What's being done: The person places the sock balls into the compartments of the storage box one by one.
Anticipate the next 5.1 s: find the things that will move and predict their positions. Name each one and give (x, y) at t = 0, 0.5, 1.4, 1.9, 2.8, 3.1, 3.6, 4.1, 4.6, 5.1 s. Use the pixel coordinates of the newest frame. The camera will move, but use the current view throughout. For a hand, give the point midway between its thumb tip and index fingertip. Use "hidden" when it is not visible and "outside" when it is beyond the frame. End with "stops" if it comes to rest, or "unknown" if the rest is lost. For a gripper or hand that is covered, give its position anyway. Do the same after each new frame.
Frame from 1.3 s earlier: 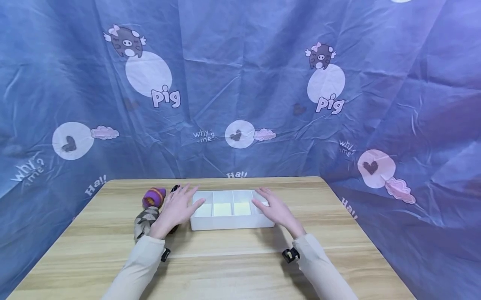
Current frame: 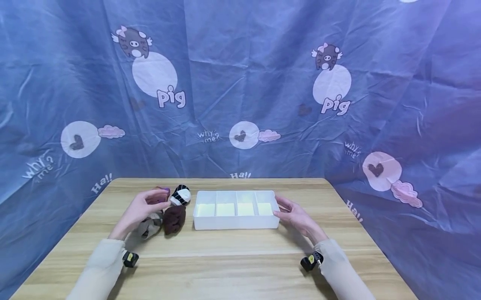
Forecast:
gray argyle sock ball: (152, 225) (152, 225) (150, 224) (150, 222) (160, 211) (168, 206) (180, 198) (187, 197) (195, 197) (204, 200)
left hand: (170, 200) (158, 204) (158, 214) (155, 215) (165, 203) (170, 198) (184, 189) (191, 188) (201, 190) (211, 193)

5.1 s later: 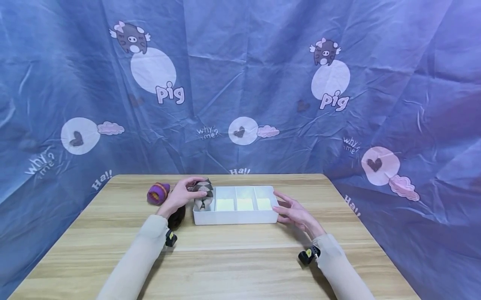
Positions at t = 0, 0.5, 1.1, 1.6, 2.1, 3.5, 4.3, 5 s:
left hand: (209, 188) (212, 192) (212, 195) (211, 196) (210, 195) (181, 201) (182, 206) (183, 209)

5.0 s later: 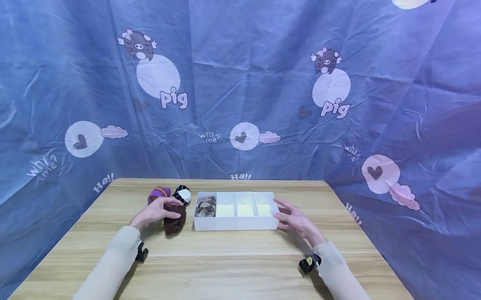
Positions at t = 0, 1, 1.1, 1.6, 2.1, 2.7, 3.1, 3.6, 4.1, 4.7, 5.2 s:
dark brown sock ball: (174, 218) (178, 205) (179, 203) (187, 195) (198, 192) (212, 195) (219, 198) (225, 201) (226, 206) stops
left hand: (184, 212) (185, 197) (185, 195) (191, 186) (202, 184) (218, 185) (227, 189) (234, 193) (236, 198) (230, 196) (216, 194)

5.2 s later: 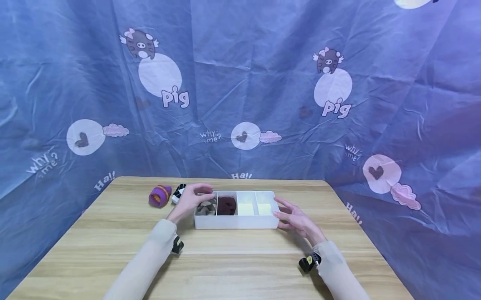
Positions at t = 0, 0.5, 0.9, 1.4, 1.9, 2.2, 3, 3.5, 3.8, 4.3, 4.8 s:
purple sock ball with orange stripes: (160, 196) (160, 196) (160, 196) (160, 196) (160, 196) (159, 195) (156, 197) (155, 197) (157, 195) (164, 189) (176, 185)
left hand: (216, 193) (192, 189) (180, 187) (169, 183) (163, 183) (166, 188) (163, 196) (162, 197) (163, 193) (169, 184) (182, 181)

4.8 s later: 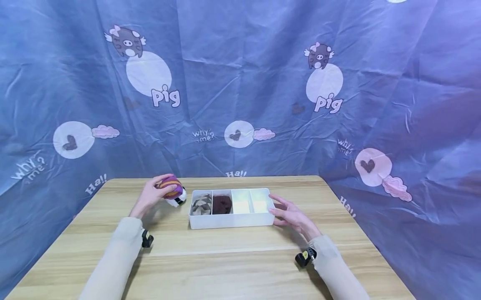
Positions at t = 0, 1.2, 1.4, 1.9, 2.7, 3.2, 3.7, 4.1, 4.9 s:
purple sock ball with orange stripes: (170, 187) (206, 185) (213, 186) (229, 189) (241, 193) (241, 198) (243, 202) stops
left hand: (176, 182) (213, 181) (221, 182) (236, 185) (250, 190) (250, 196) (249, 197) (247, 194) (243, 190)

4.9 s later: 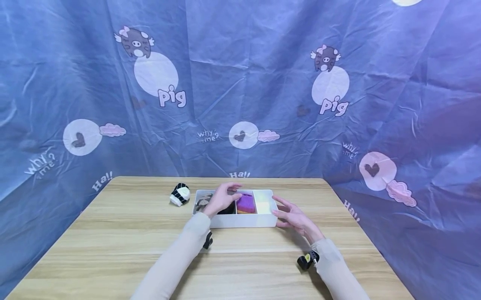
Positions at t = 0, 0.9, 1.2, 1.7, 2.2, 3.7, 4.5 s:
left hand: (246, 191) (219, 190) (212, 191) (197, 188) (184, 185) (192, 195) (192, 188)

